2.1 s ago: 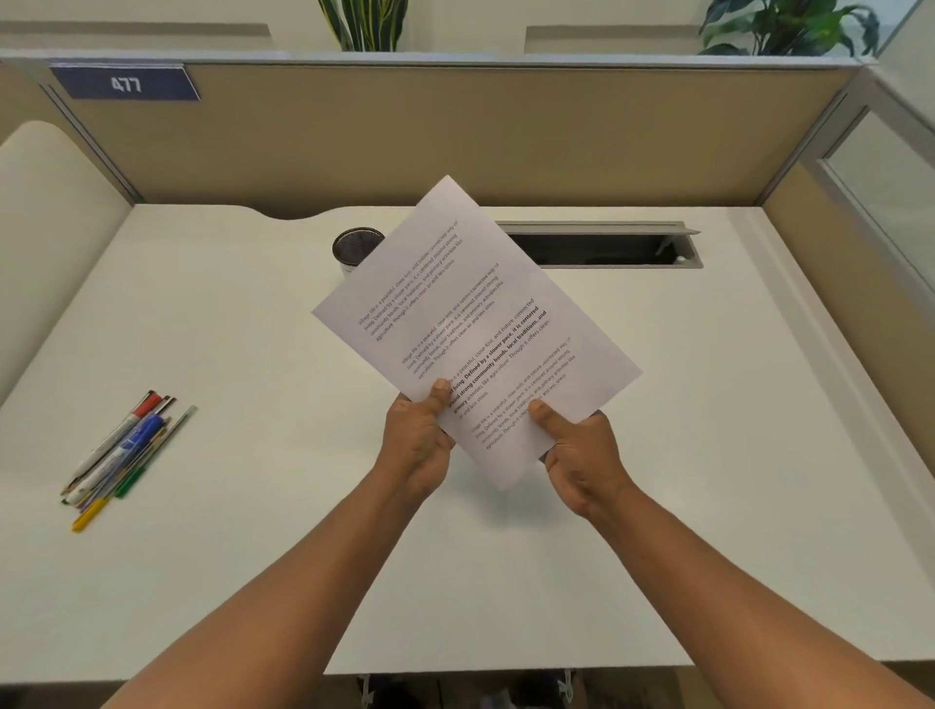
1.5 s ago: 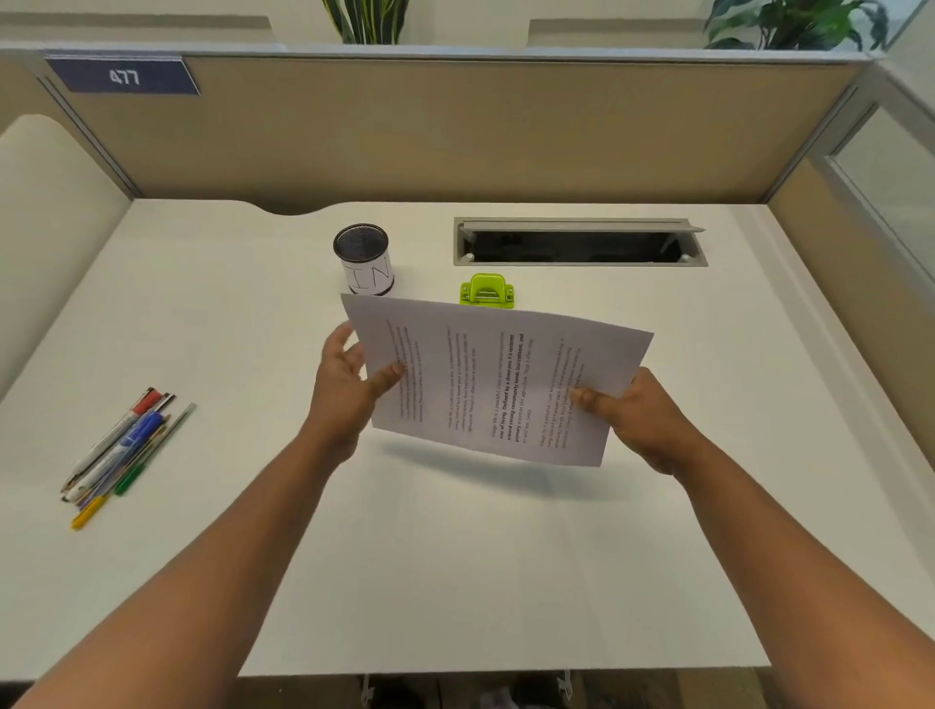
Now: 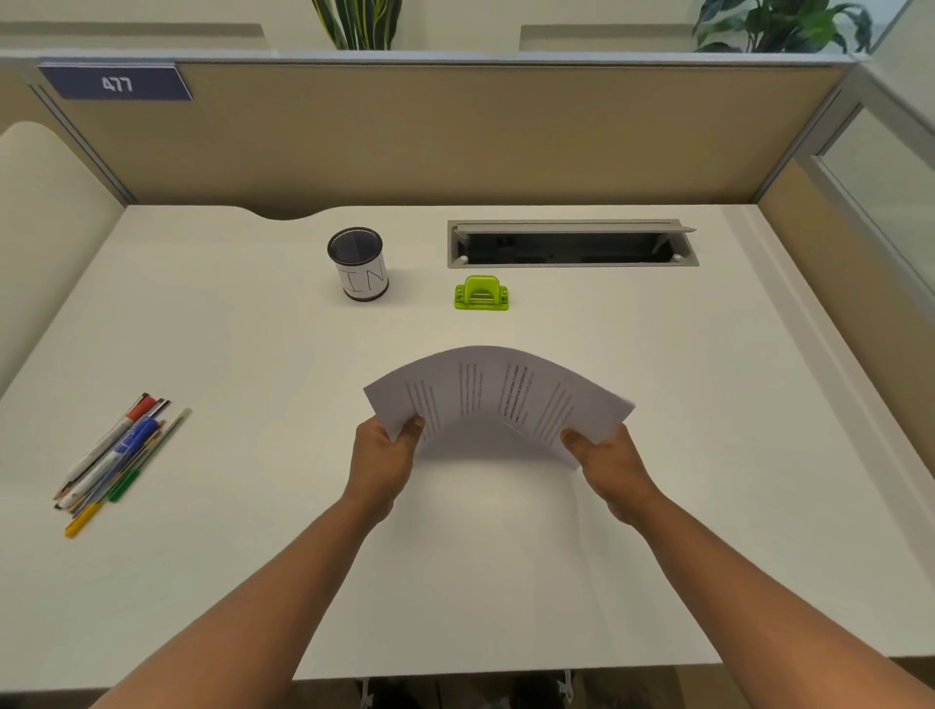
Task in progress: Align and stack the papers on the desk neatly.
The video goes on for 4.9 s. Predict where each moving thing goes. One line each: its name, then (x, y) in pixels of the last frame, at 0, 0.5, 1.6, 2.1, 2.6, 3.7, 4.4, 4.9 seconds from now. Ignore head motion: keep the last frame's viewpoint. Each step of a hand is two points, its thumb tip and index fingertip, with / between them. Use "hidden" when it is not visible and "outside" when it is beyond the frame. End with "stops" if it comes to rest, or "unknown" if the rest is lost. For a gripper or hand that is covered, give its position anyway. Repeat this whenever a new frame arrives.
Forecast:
stack of printed white papers: (494, 387) (493, 390) (509, 322) (494, 356) (496, 364) (458, 333) (495, 341) (490, 373)
left hand: (416, 416)/(422, 405) (414, 417)/(422, 404) (415, 380)/(376, 359) (433, 372)/(441, 349) (442, 386)/(458, 368) (430, 388)/(429, 361) (410, 385)/(402, 369) (396, 377)/(398, 357)
right hand: (567, 427)/(562, 406) (567, 430)/(561, 408) (555, 369)/(547, 350) (555, 384)/(539, 377) (543, 400)/(526, 390) (544, 410)/(548, 391) (566, 385)/(565, 364) (577, 391)/(570, 377)

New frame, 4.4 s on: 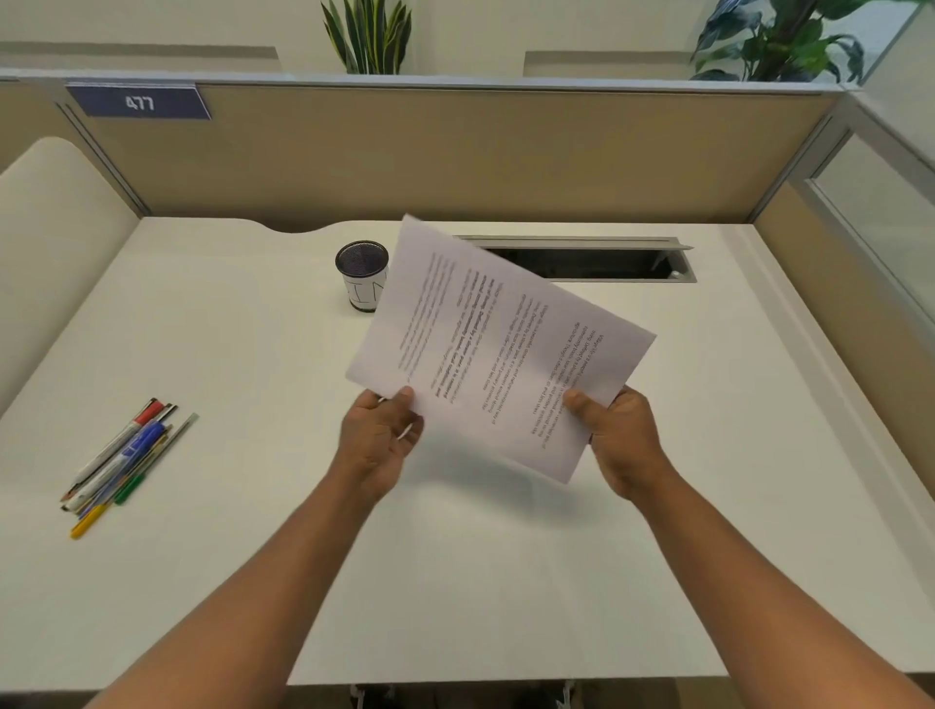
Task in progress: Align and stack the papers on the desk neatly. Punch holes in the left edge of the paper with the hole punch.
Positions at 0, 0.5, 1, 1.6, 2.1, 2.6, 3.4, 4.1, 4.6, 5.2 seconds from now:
stack of printed white papers: (497, 351) (492, 382) (494, 383) (491, 381) (494, 386) (485, 352) (548, 357) (555, 363) (543, 369) (541, 393)
green hole punch: (483, 304) (483, 304) (483, 304) (483, 304) (483, 304) (483, 304) (483, 304) (494, 296) (490, 302) (444, 357)
left hand: (414, 393)/(406, 377) (400, 385)/(402, 366) (418, 417)/(422, 400) (414, 423)/(424, 408) (404, 400)/(417, 394) (419, 401)/(418, 380) (432, 376)/(421, 373) (476, 300)/(487, 296) (486, 295)/(486, 296) (433, 340)/(427, 351)
right hand: (566, 395)/(565, 374) (576, 401)/(569, 386) (557, 441)/(552, 426) (559, 441)/(554, 426) (575, 420)/(566, 404) (541, 389)/(535, 390) (582, 386)/(578, 372) (582, 389)/(579, 377) (573, 393)/(569, 382) (582, 405)/(574, 395)

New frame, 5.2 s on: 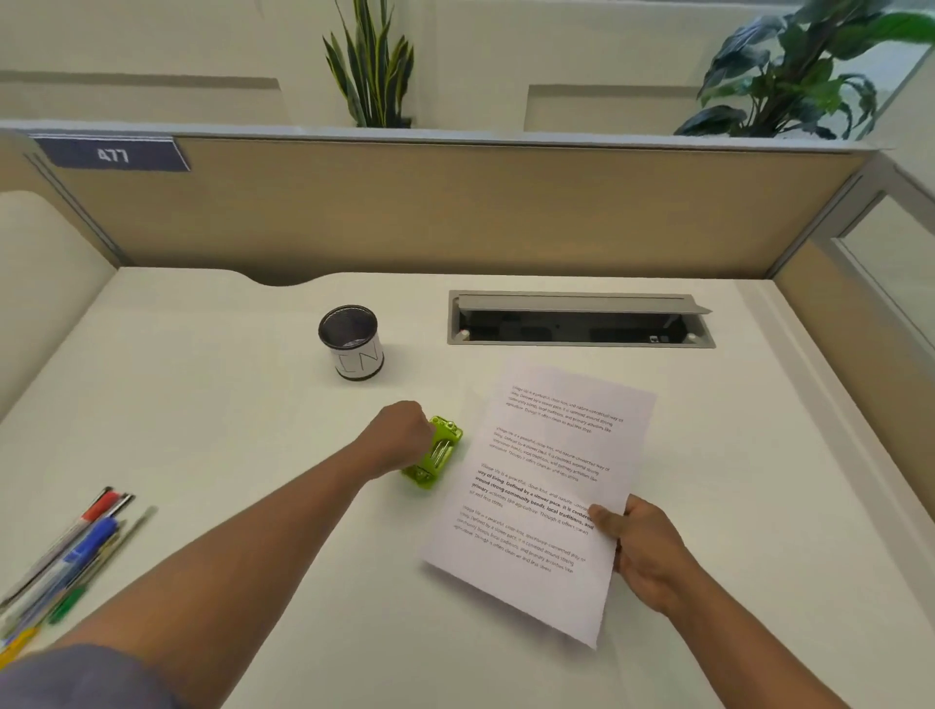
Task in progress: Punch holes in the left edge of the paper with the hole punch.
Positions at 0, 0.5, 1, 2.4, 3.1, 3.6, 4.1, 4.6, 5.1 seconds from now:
stack of printed white papers: (545, 493) (544, 554) (529, 575) (511, 563) stops
green hole punch: (434, 450) (419, 565) (420, 585) stops
left hand: (424, 425)/(416, 436) (405, 530)/(398, 547) (409, 548)/(403, 568) (416, 543)/(407, 560) (418, 543)/(407, 558) (438, 561)/(408, 545) (437, 561)/(407, 548) (439, 563)/(408, 548) (438, 565)/(398, 550)
right hand: (592, 511)/(582, 496) (596, 570)/(583, 554) (585, 587)/(572, 569) (564, 574)/(553, 560) stops

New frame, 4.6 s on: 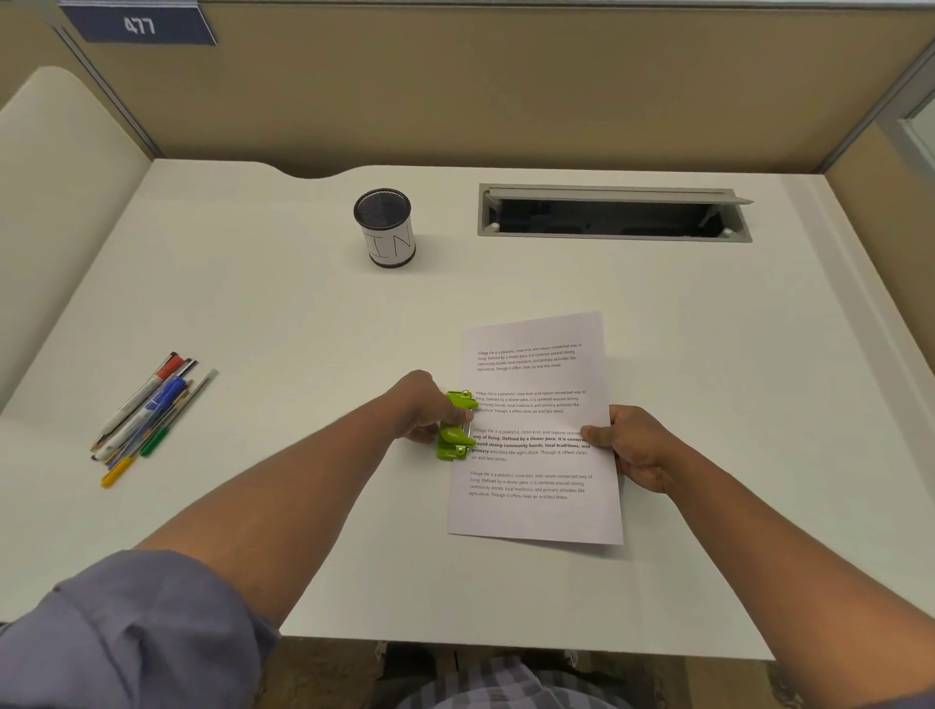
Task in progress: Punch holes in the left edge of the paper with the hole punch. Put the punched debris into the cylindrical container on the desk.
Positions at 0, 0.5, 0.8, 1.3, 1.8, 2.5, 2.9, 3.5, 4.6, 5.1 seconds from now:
stack of printed white papers: (535, 428) (536, 428) (536, 429) (535, 428) (538, 432) (562, 433) (600, 399) (744, 326) (727, 359) (742, 360)
green hole punch: (456, 425) (456, 424) (455, 426) (456, 426) (458, 427) (449, 429) (485, 424) stops
left hand: (471, 420)/(443, 408) (470, 422)/(434, 411) (467, 422)/(433, 410) (470, 420)/(439, 413) (467, 419)/(444, 410) (462, 421)/(435, 410) (525, 345)/(502, 343) (643, 326)/(677, 305) (638, 369)/(676, 349) (661, 367)/(678, 351)
right hand: (583, 436)/(572, 424) (583, 435)/(574, 424) (583, 435)/(573, 425) (585, 434)/(574, 423) (590, 439)/(579, 427) (613, 444)/(602, 431) (657, 421)/(644, 402) (790, 392)/(787, 368) (757, 422)/(761, 401) (755, 426)/(756, 406)

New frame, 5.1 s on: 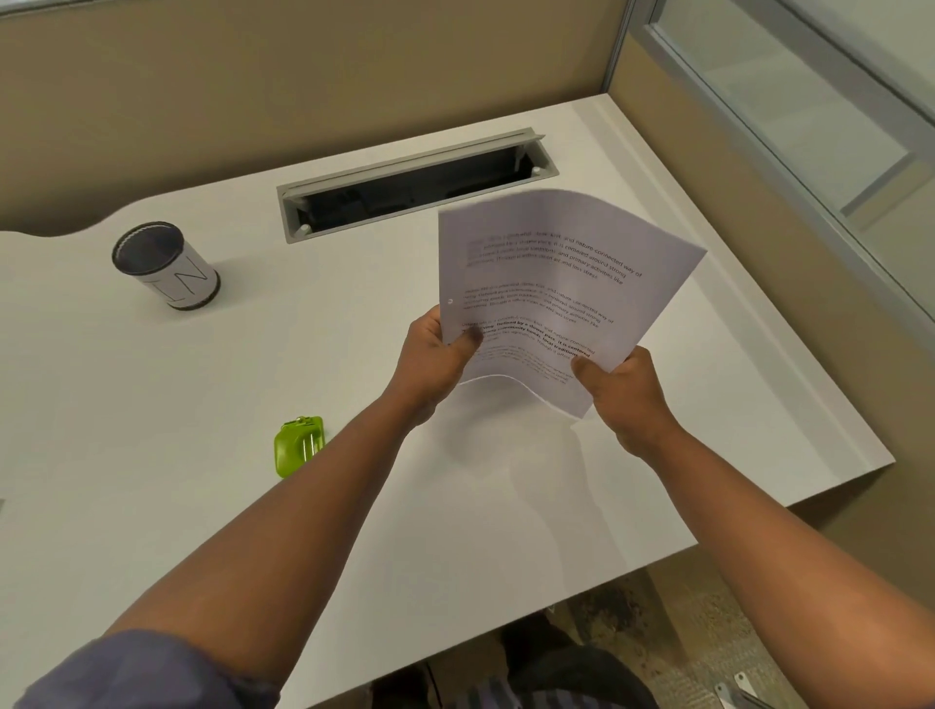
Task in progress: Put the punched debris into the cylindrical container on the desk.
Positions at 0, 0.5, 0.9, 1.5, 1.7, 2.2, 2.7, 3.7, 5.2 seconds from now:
stack of printed white papers: (544, 298) (490, 249) (502, 243) (500, 331) (504, 317) (502, 324) (498, 321) (558, 317) (597, 362)
left hand: (476, 329)/(487, 308) (450, 304)/(452, 288) (468, 310)/(463, 291) (411, 310)/(386, 265) (406, 321)/(412, 299) (411, 339)/(416, 322) (402, 317)/(407, 304) (475, 273)/(397, 233) (577, 381)/(546, 332)
right hand: (576, 357)/(567, 339) (590, 355)/(589, 325) (544, 350)/(561, 310) (593, 352)/(591, 324) (591, 350)/(589, 329) (573, 373)/(576, 352) (573, 378)/(573, 357) (637, 312)/(630, 311) (625, 359)/(639, 321)

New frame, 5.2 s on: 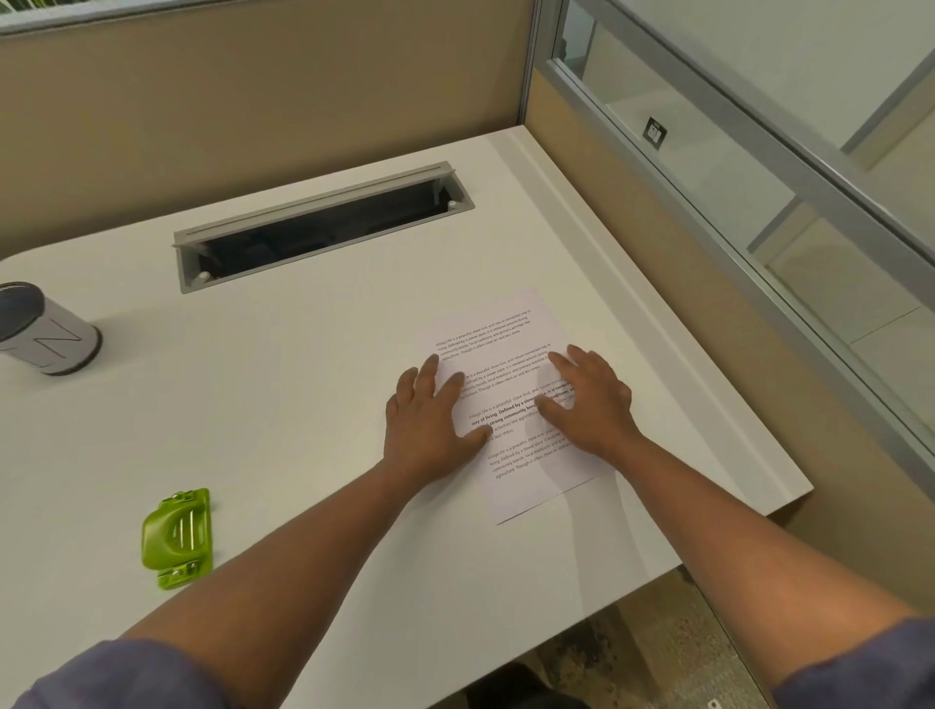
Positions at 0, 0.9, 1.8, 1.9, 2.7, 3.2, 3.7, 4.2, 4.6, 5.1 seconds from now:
green hole punch: (178, 538) (178, 538) (150, 549) (154, 548) (156, 545) (94, 565) (100, 561) (104, 561) (111, 557) (111, 557)
left hand: (488, 427)/(457, 375) (397, 441)/(383, 403) (169, 538)/(147, 521) (173, 541)/(149, 525) (157, 545)/(119, 545) (74, 567)/(52, 560) (80, 565)/(51, 556) (81, 551)/(41, 563) outside/(21, 536) (5, 584)/(23, 539)
right hand: (540, 399)/(554, 356) (419, 430)/(428, 381) (185, 584)/(176, 474) (187, 581)/(178, 473) (180, 582)/(172, 477) (193, 560)/(188, 468) (218, 519)/(211, 469) (213, 523)/(211, 478) (198, 565)/(197, 549) (202, 557)/(207, 566)

